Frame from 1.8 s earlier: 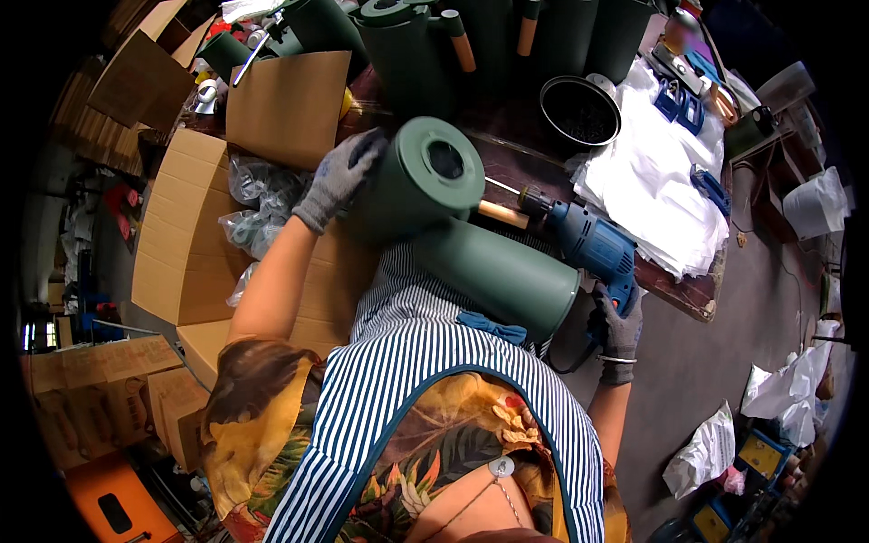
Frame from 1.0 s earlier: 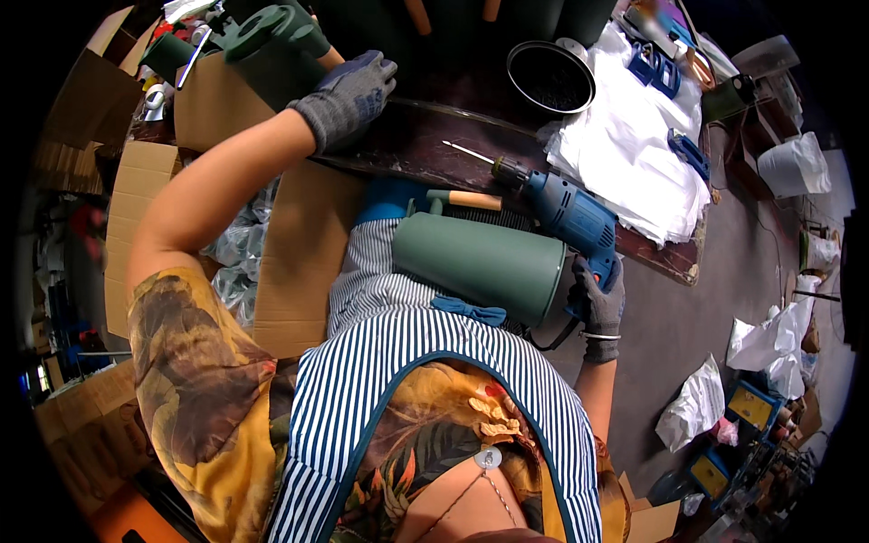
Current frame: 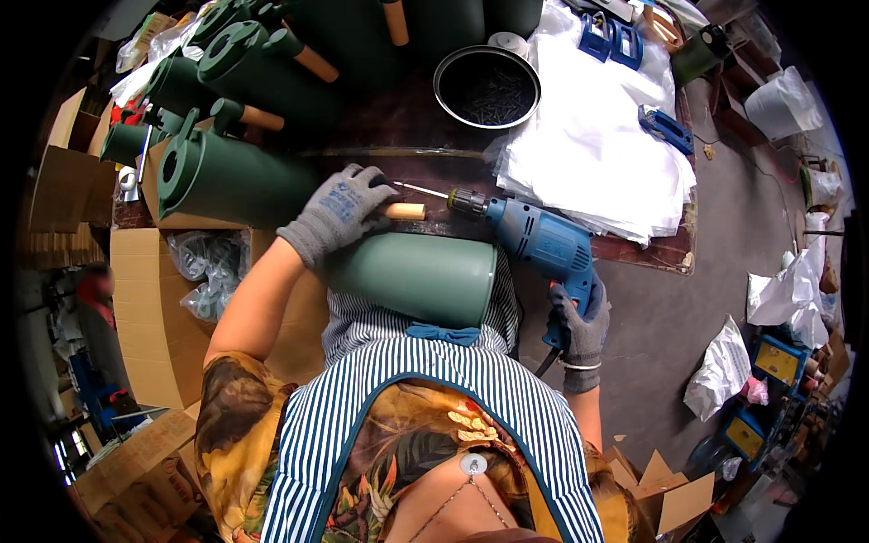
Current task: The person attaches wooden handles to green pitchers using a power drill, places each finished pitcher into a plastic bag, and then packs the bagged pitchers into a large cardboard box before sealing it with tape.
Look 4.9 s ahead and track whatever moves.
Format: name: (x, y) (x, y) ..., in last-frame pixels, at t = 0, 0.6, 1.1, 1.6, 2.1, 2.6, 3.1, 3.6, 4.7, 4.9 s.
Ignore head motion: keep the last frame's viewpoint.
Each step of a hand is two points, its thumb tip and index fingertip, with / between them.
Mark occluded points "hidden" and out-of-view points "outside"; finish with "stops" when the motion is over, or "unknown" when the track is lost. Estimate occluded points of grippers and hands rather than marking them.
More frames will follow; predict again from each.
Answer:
blue power drill: (542, 240) (538, 242) (542, 240) (540, 239) (543, 236) (544, 237) (559, 240) (584, 252) (541, 222) (543, 221)
green pitcher with wooden handle: (410, 273) (411, 274) (411, 274) (411, 274) (411, 274) (411, 274) (417, 279) (408, 284) (415, 304) (414, 306)
small black screw: hidden hidden hidden hidden (407, 157) (410, 155) (429, 160) (440, 231) hidden hidden
left hand: (380, 221)/(391, 190) (483, 113)/(497, 104) (480, 106)/(502, 96) (464, 85)/(472, 70) (393, 147)/(401, 151) (408, 147)/(409, 143) (395, 211)/(390, 177) (379, 233)/(396, 206) (378, 236)/(391, 216) (380, 236)/(392, 214)
right hand: (557, 291)/(583, 268) (553, 297)/(582, 271) (555, 291)/(584, 267) (556, 296)/(579, 272) (563, 295)/(573, 284) (563, 299)/(575, 284) (613, 279)/(580, 279) (641, 273)/(613, 283) (607, 241)/(577, 261) (606, 242)/(579, 256)

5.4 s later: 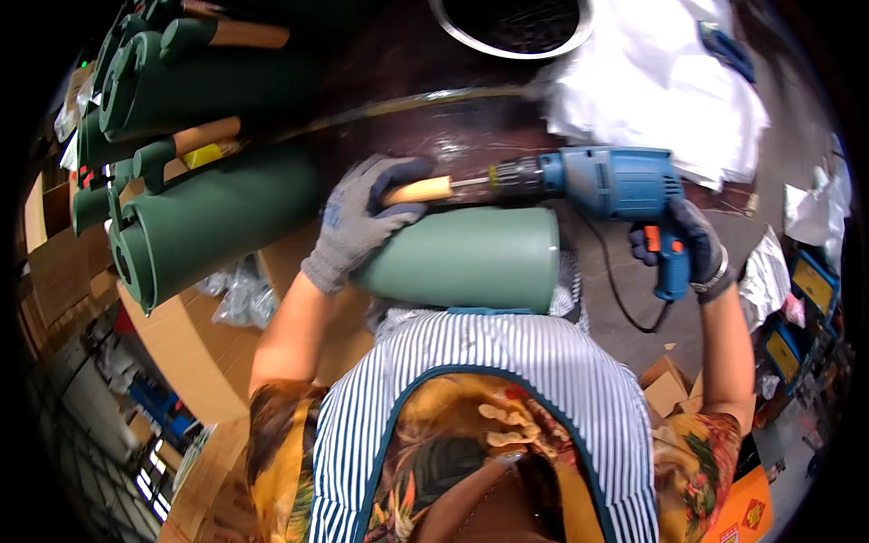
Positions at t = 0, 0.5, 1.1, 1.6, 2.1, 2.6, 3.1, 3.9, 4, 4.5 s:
blue power drill: (618, 183) (550, 146) (550, 137) stops
green pitcher with wooden handle: (458, 257) (432, 265) (422, 211) (421, 203) (421, 203) (421, 203) (421, 203) (436, 226) (416, 237) (231, 425)
clear plastic bag: hidden hidden (657, 71) (604, 17) (321, 165) (303, 180) (311, 201) (416, 282) (390, 301) (229, 408)
left hand: (414, 214)/(414, 170) (409, 293)/(452, 255) (562, 259)/(578, 233) outside (335, 208)/(319, 184) (314, 233)/(297, 218) (345, 235)/(328, 215) (425, 265)/(456, 159) (393, 290)/(413, 201) (235, 472)/(212, 470)
right hand: (674, 197)/(641, 205) (591, 173)/(612, 165) (679, 59)/(669, 58) (704, 39)/(682, 36) (523, 232)/(525, 208) (487, 218)/(486, 192) (445, 176)/(442, 156) (510, 338)/(487, 328) (505, 329)/(486, 323) (455, 294)/(424, 289)

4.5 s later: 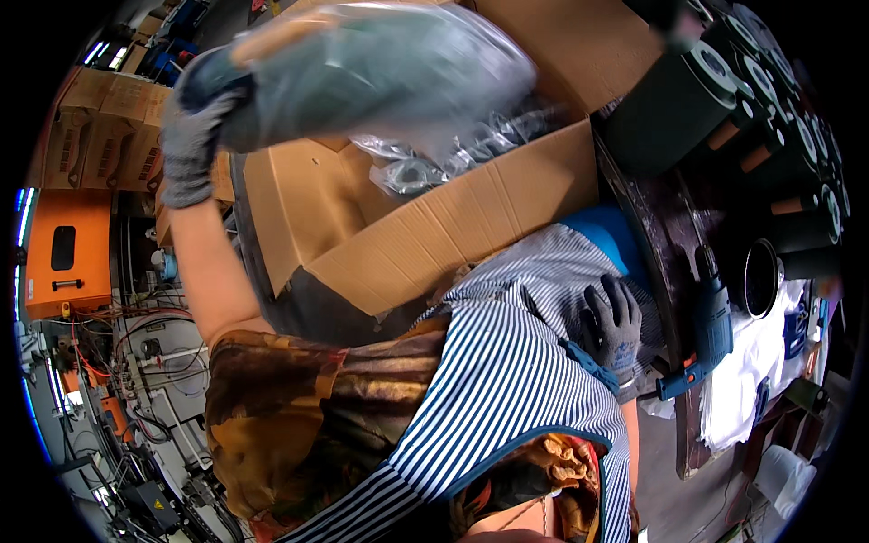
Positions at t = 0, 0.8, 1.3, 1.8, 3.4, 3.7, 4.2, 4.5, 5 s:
blue power drill: (713, 323) (713, 329) (695, 354) (690, 357) (688, 360) (689, 360) (694, 361) (690, 374) (689, 391)
green pitcher with wooden handle: (668, 111) (668, 111) (664, 229) (647, 300) (647, 300) (647, 300) (647, 300) (642, 298) (639, 283)
small black screw: hidden hidden hidden hidden (691, 223) (696, 225) (690, 226) (684, 236) (639, 267)
left hand: (257, 94)/(250, 55) (512, 29)/outside (638, 139)/(647, 92) (732, 240)/(755, 218) (700, 219)/(694, 216) (696, 222)/(696, 215) (692, 226)/(696, 220) (660, 252)/(678, 234) (653, 237)/(666, 233)
right hand: (587, 316)/(590, 291) (671, 380)/(702, 381) (659, 378)/(695, 404) (660, 387)/(688, 400) (654, 400)/(673, 402) (651, 400)/(673, 402) (679, 407)/(670, 391) (673, 424)/(666, 405) (688, 437)/(672, 427)

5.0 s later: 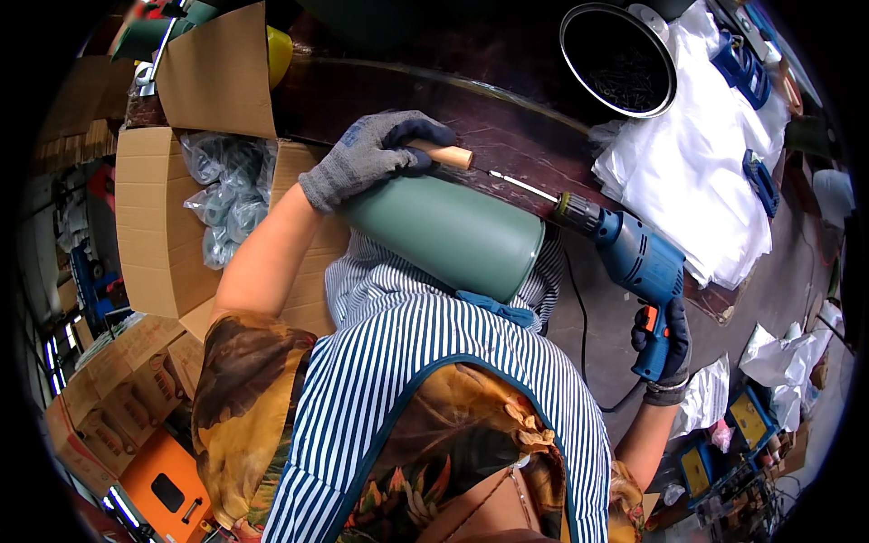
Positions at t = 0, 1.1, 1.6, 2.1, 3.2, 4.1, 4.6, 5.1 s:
blue power drill: (638, 258) (624, 225) (623, 223) (621, 225) (587, 167) stops
green pitcher with wooden handle: (443, 231) (452, 236) (451, 237) (450, 240) (449, 208) (440, 209) stops
clear plastic bag: hidden hidden hidden hidden (699, 178) (590, 66) (436, 170) (430, 217)
left hand: (424, 165)/(443, 139) (427, 168)/(442, 151) (428, 167)/(445, 149) (426, 167)/(443, 147) (533, 243)/(550, 228) (582, 5)/(598, 9) (349, 212)/(347, 200) (409, 73)/(409, 40)
right hand: (680, 300)/(654, 297) (666, 264)/(640, 265) (662, 273)/(637, 263) (654, 271)/(629, 263) (666, 179)/(682, 177) (592, 188)/(594, 160) (512, 261)/(514, 241) (488, 339)/(489, 304)

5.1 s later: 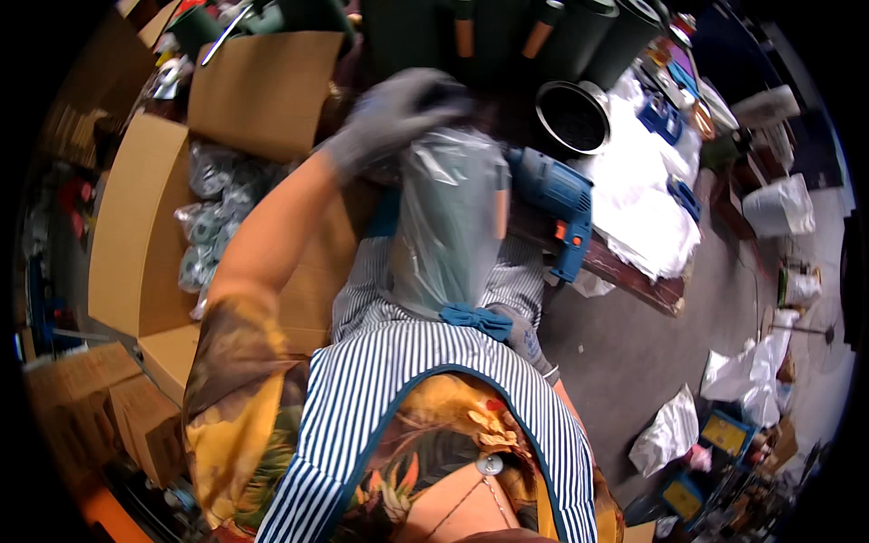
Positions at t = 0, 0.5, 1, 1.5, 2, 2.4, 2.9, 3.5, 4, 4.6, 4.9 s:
blue power drill: (554, 187) (554, 187) (554, 187) (557, 191) (583, 250) (578, 250) (577, 251) (577, 245) (577, 245) (593, 254) (606, 272)
green pitcher with wooden handle: (447, 224) (282, 278) (266, 318) hidden hidden hidden hidden hidden hidden hidden hidden
green pitcher with wooden handle: (409, 37) (409, 37) (409, 37) (409, 37) (369, 192) (448, 245) stops
clear plastic bag: (447, 221) (282, 276) (266, 315) hidden hidden hidden hidden hidden hidden hidden hidden
small black screw: hidden hidden hidden hidden hidden hidden hidden (471, 145) (475, 143) (485, 165) (483, 216)
left hand: (455, 109)/(453, 90) (253, 236)/(246, 192) (274, 332)/(268, 336) (392, 32)/outside (317, 110)/(318, 85) (424, 163)/(420, 123) (560, 136)/(568, 135) (475, 133)/(472, 140) (468, 141)/(470, 141) (446, 198)/(455, 166) (446, 189)/(458, 164)
right hand: (483, 346)/(478, 319) (442, 309)/(427, 285) (439, 297)/(427, 274) (553, 247)/(606, 223) (570, 306)/(610, 294) (563, 305)/(603, 288) (564, 306)/(603, 290) (558, 305)/(593, 294) (558, 308)/(591, 297) (621, 301)/(589, 299) (641, 308)/(615, 311)

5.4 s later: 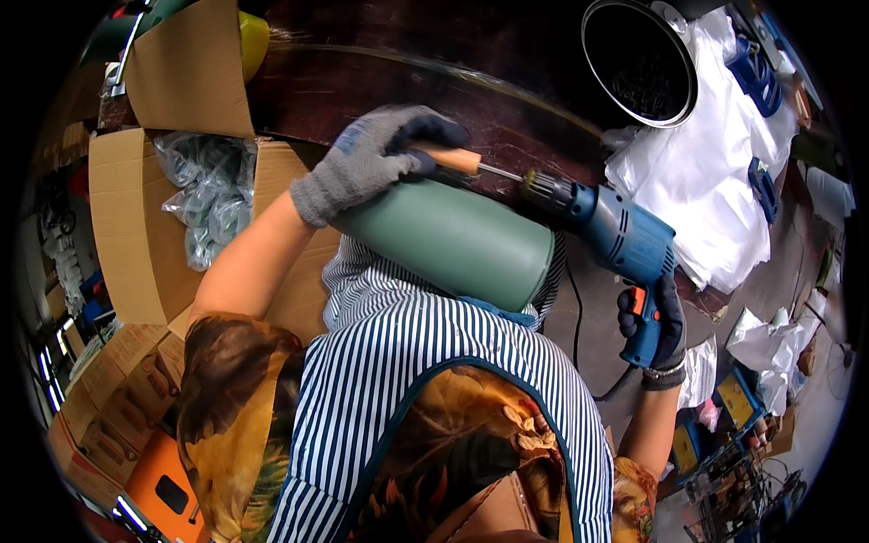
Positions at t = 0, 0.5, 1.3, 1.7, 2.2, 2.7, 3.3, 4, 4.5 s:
blue power drill: (630, 238) (627, 238) (630, 273) (601, 172) stops
green pitcher with wooden handle: (445, 242) (445, 240) (422, 246) (416, 224) (454, 207) (454, 207) (454, 207) (191, 305) (270, 273)
clear plastic bag: hidden hidden hidden hidden (725, 184) (678, 91) (459, 179) (183, 337) (263, 278)
left hand: (429, 167)/(451, 135) (428, 170)/(445, 136) (382, 205)/(388, 164) (491, 266)/(492, 248) (713, 193)/(692, 138) (673, 26)/(675, 24) (357, 260)/(364, 240) (156, 384)/(123, 357) (260, 268)/(255, 258)
right hand: (668, 279)/(636, 279) (671, 279)/(627, 277) (646, 311)/(622, 286) (630, 207)/(657, 209) (767, 162)/(755, 158) (645, 217)/(637, 187) (488, 315)/(488, 293) (450, 286)/(434, 261) (479, 292)/(471, 269)

